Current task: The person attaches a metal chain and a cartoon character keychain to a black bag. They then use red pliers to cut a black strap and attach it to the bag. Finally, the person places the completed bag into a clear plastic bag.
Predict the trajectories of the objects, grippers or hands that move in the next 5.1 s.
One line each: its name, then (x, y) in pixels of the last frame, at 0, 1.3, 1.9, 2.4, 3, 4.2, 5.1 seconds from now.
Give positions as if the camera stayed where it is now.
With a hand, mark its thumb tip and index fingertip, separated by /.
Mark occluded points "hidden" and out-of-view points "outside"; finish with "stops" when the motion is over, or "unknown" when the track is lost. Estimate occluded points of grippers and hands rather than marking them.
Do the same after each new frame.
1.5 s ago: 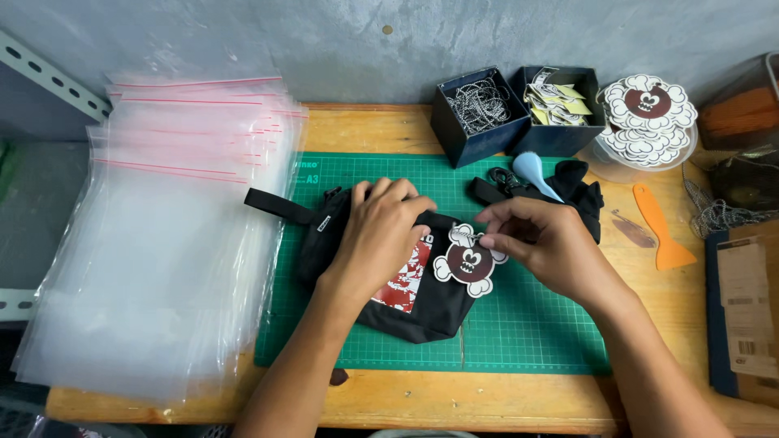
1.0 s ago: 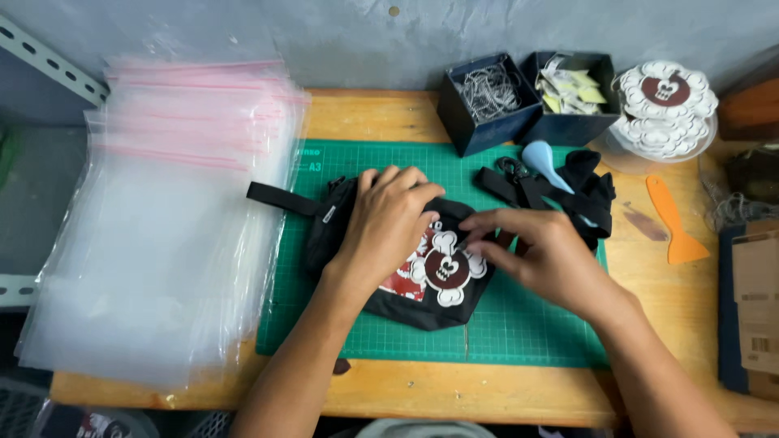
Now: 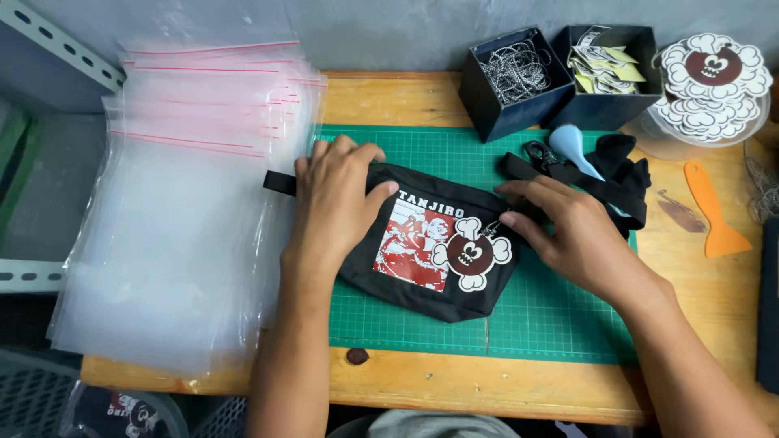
black printed pouch bag: (414, 243) (449, 248) (445, 255) (439, 255) (450, 254) (452, 266) (452, 266)
cartoon skull tag with chain: (470, 253) (514, 249) (524, 259) stops
black strap with clip hooks: (578, 180) (578, 180) (555, 177) (569, 160) (588, 162) (669, 191) (464, 144)
left hand: (394, 186)/(382, 162) (429, 163)/(411, 188) (432, 170)/(443, 166) (395, 163)/(366, 170) (414, 166)/(409, 147) (417, 169)/(429, 144) (286, 105)/(298, 112)
right hand: (503, 219)/(500, 194) (545, 207)/(529, 214) (559, 170)/(561, 160) (573, 157)/(575, 155) (633, 143)/(629, 103) (755, 87)/(772, 79) (537, 196)/(544, 204)

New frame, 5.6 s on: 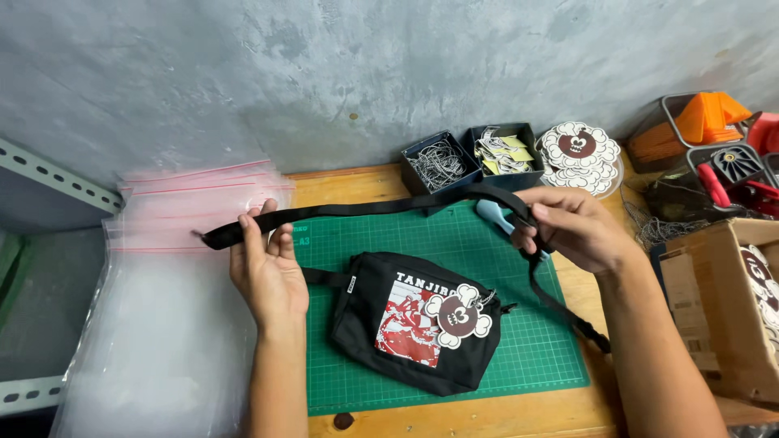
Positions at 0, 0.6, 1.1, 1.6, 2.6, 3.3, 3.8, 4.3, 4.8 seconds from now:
black strap with clip hooks: (432, 200) (421, 192) (425, 225) (423, 223) (469, 224) (451, 229) (449, 230) (451, 236) (465, 233)
left hand: (242, 215)/(256, 213) (290, 218)/(289, 216) (256, 228)/(265, 243) (260, 206)/(293, 190) (455, 225)/(464, 221) (448, 237)/(446, 222) (444, 239)/(442, 222) (444, 241)/(440, 231) (465, 245)/(461, 226)
right hand: (537, 210)/(507, 203) (499, 215)/(504, 195) (516, 212)/(528, 205) (515, 207)/(508, 192) (462, 239)/(468, 214) (467, 241)/(463, 214) (469, 243)/(461, 216) (467, 246)/(463, 214) (479, 248)/(469, 222)

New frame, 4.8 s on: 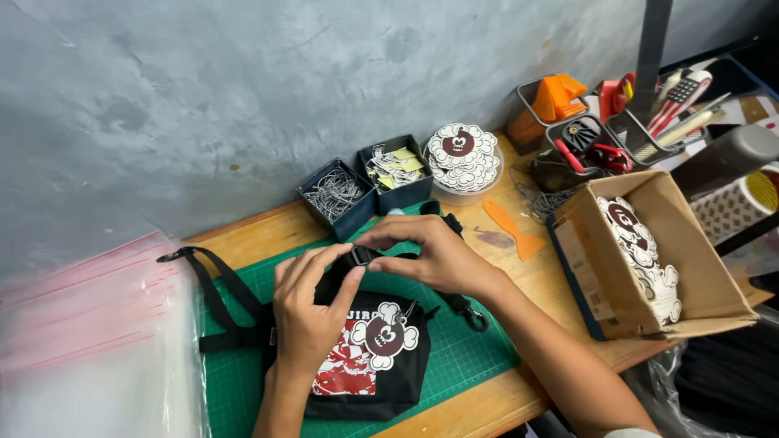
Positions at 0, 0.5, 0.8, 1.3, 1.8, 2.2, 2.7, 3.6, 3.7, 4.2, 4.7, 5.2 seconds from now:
black strap with clip hooks: (355, 257) (377, 253) (411, 267) (396, 257) (338, 256) (337, 260) (344, 263) (342, 260) (342, 262) (327, 254) (309, 264) (310, 261)
red utility knife: hidden (603, 153) (606, 153) (600, 119) (438, 239) (409, 238) (412, 206) (391, 191) (390, 191) (402, 217) (350, 261) (354, 260)
left hand: (359, 268)/(351, 250) (377, 266)/(369, 246) (409, 280)/(402, 261) (396, 272)/(388, 252) (330, 262)/(334, 251) (331, 260)/(335, 267) (336, 262)/(339, 274) (334, 260)/(340, 258) (338, 263)/(341, 257) (327, 258)/(321, 253) (320, 258)/(314, 249) (315, 257)/(309, 247)
right hand: (369, 268)/(356, 245) (600, 168)/(594, 140) (601, 168)/(619, 136) (639, 111)/(640, 93) (435, 179)/(417, 181) (403, 229)/(377, 209) (415, 211)/(429, 186) (403, 205)/(382, 189) (407, 203)/(385, 196) (390, 230)/(394, 211) (354, 271)/(337, 245) (358, 271)/(340, 242)

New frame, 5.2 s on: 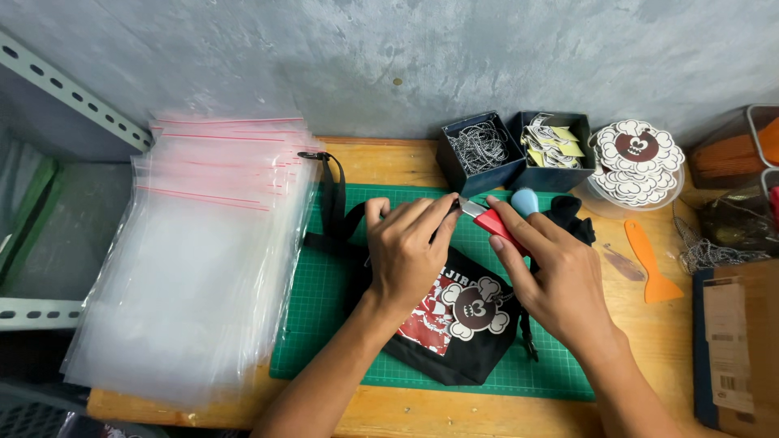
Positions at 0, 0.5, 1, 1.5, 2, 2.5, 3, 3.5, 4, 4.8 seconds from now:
black strap with clip hooks: (453, 207) (476, 208) (491, 228) (497, 232) (499, 234) (504, 228) (508, 225) (535, 246) (544, 252) (514, 235)
red utility knife: (495, 225) (525, 211) (536, 219) (562, 200) (544, 201) (545, 199) (590, 187) outside hidden hidden
left hand: (459, 206)/(458, 193) (477, 210)/(470, 203) (488, 228)/(494, 215) (481, 224)/(501, 213) (491, 232)/(501, 222) (503, 238)/(507, 218) (507, 238)/(505, 214) (531, 257)/(534, 238) (540, 265)/(546, 247) (502, 242)/(513, 226)
right hand: (496, 238)/(489, 201) (522, 224)/(515, 184) (503, 228)/(506, 217) (555, 209)/(556, 186) (504, 247)/(527, 184) (507, 240)/(529, 183) (583, 215)/(601, 148) outside outside (522, 248)/(512, 226)

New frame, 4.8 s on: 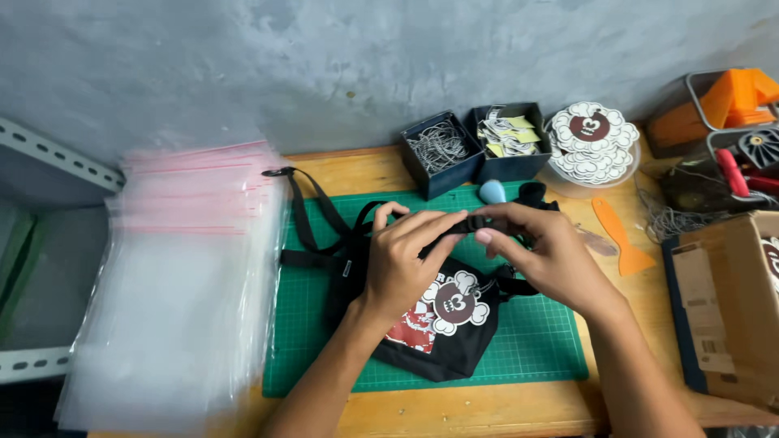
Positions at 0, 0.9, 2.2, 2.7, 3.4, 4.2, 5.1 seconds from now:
black strap with clip hooks: (472, 224) (464, 224) (464, 228) (459, 232) (434, 193) (460, 230) (423, 168)
left hand: (462, 231)/(469, 215) (450, 232)/(450, 222) (444, 231)/(427, 240) (431, 217)/(419, 235) (332, 174)/(338, 185) (327, 205)/(328, 182) (220, 182)/(229, 164)
right hand: (482, 235)/(470, 215) (479, 228)/(478, 206) (475, 239)/(476, 210) (478, 249)/(482, 221) (533, 216)/(533, 197) (615, 173)/(603, 161) (636, 151)/(622, 153)

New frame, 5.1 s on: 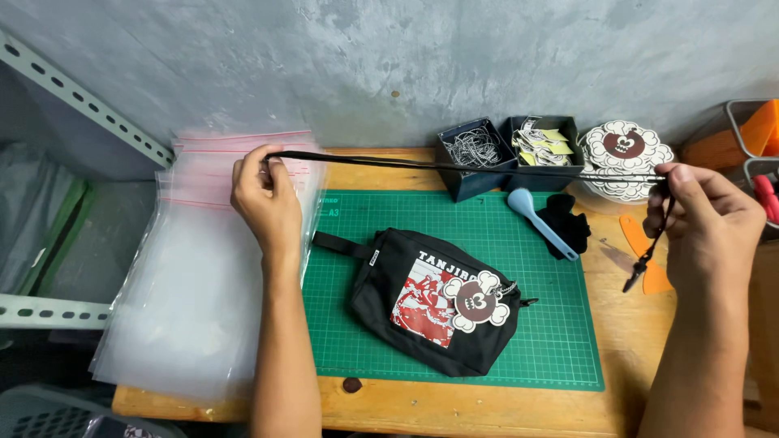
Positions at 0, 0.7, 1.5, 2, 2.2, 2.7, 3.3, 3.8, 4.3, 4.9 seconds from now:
black printed pouch bag: (432, 302) (432, 302) (432, 302) (432, 302) (432, 302) (434, 304) (440, 302) (438, 288) (446, 289) (446, 293)
black strap with clip hooks: (463, 168) (433, 230) (423, 198) (412, 196) (413, 197) (418, 200) (415, 207) (416, 196) stops
left hand: (270, 166)/(279, 150) (306, 158)/(302, 181) (420, 205)/(417, 192) (391, 196)/(397, 209) (388, 197)/(396, 217) (382, 231)/(391, 232) (397, 222)/(400, 226) (400, 202)/(406, 201) (406, 203)/(409, 201) (407, 207)/(408, 204)
right hand: (676, 168)/(661, 170) (562, 238)/(562, 252) (412, 203)/(407, 192) (413, 197)/(414, 200) (412, 197)/(410, 200) (410, 206)/(409, 205) (415, 213)/(414, 214) (414, 201)/(411, 194) (422, 210)/(422, 210) (424, 214)/(421, 211)

